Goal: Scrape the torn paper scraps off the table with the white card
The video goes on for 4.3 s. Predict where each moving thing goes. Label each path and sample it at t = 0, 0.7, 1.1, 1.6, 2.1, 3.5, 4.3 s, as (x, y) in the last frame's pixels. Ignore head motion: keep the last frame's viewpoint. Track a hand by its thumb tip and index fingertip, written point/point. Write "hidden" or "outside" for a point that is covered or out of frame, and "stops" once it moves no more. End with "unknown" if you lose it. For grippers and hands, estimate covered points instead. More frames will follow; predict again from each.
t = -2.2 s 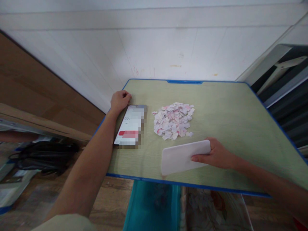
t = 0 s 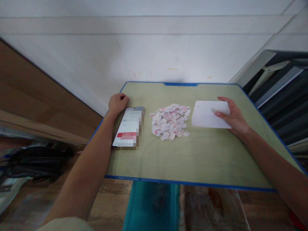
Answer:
white plastic card: (212, 114) (207, 120) (207, 122) (207, 124) (207, 136) (209, 148) (208, 139)
small clump of paper scraps: (186, 134) (186, 136) (188, 141) (190, 144) (198, 162) (210, 179) (210, 179)
right hand: (212, 112)/(216, 100) (208, 117)/(211, 107) (207, 118)/(211, 109) (207, 121)/(209, 111) (207, 131)/(205, 120) (209, 142)/(203, 130) (208, 134)/(204, 122)

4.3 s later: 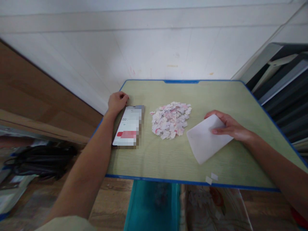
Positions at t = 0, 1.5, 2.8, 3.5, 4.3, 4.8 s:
white plastic card: (209, 138) (214, 150) (214, 150) (214, 150) (206, 125) (210, 113)
small clump of paper scraps: (211, 178) (214, 184) (215, 185) (218, 185) hidden hidden
right hand: (209, 133)/(205, 120) (215, 144)/(206, 131) (214, 144)/(206, 133) (215, 144)/(206, 132) (206, 123)/(207, 112) (213, 110)/(214, 108)

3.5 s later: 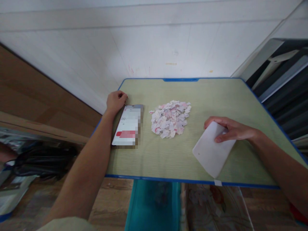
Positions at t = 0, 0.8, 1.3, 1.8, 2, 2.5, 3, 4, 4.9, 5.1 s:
white plastic card: (214, 148) (206, 123) (210, 111) (206, 117) (207, 115) (213, 114) (214, 118) (214, 118) (209, 123) (210, 125)
small clump of paper scraps: hidden hidden hidden hidden hidden (188, 134) (188, 134) (188, 134) (187, 140) (188, 142)
right hand: (215, 142)/(205, 130) (206, 121)/(207, 111) (212, 108)/(214, 106) (209, 113)/(210, 113) (210, 113)/(210, 112) (215, 111)/(216, 111) (215, 115)/(215, 115) (214, 115)/(215, 115) (210, 121)/(210, 121) (211, 122)/(211, 121)

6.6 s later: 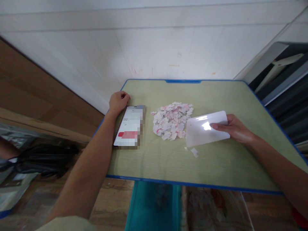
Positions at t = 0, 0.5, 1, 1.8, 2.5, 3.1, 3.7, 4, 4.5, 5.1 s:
white plastic card: (207, 129) (200, 136) (202, 134) (214, 128) (213, 123) (214, 128) (211, 136) (213, 146) (213, 152) (214, 153)
small clump of paper scraps: (194, 152) (194, 152) (194, 152) (194, 152) (194, 152) (196, 155) (199, 163) (207, 177) (212, 186) (213, 188)
right hand: (210, 127)/(208, 125) (203, 134)/(201, 132) (206, 131)/(204, 129) (215, 125)/(215, 123) (214, 121)/(215, 121) (216, 126)/(214, 123) (215, 134)/(212, 130) (218, 143)/(213, 140) (220, 149)/(215, 146) (221, 150)/(219, 147)

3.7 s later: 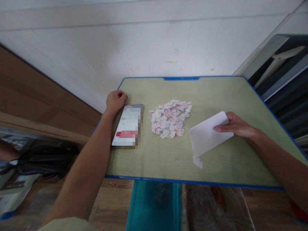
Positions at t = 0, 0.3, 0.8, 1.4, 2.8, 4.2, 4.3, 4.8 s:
white plastic card: (210, 133) (212, 143) (213, 149) (213, 150) (213, 146) (214, 151) (214, 151) (200, 138)
small clump of paper scraps: (198, 162) (206, 175) (210, 184) (211, 186) (209, 180) hidden hidden hidden
right hand: (214, 132)/(211, 128) (217, 141)/(212, 137) (219, 146)/(214, 143) (220, 147)/(218, 144) (219, 142)/(214, 139) (221, 147)/(217, 144) (221, 147)/(218, 145) (204, 137)/(202, 135)

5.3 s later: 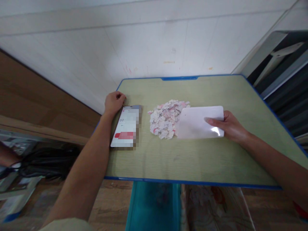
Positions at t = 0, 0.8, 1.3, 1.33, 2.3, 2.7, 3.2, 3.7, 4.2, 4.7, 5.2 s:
white plastic card: (201, 122) (207, 117) (207, 125) (208, 125) (198, 137) (198, 135) (199, 131) (202, 128) (203, 120) (204, 120) (207, 118)
small clump of paper scraps: hidden hidden hidden hidden hidden hidden hidden hidden hidden (179, 133) (184, 138)
right hand: (204, 122)/(202, 119) (209, 116)/(209, 115) (208, 124)/(209, 123) (209, 124)/(209, 122) (202, 135)/(200, 132) (202, 135)/(198, 132) (202, 130)/(198, 127) (204, 126)/(202, 125) (205, 119)/(204, 118) (207, 120)/(208, 120) (209, 117)/(209, 117)

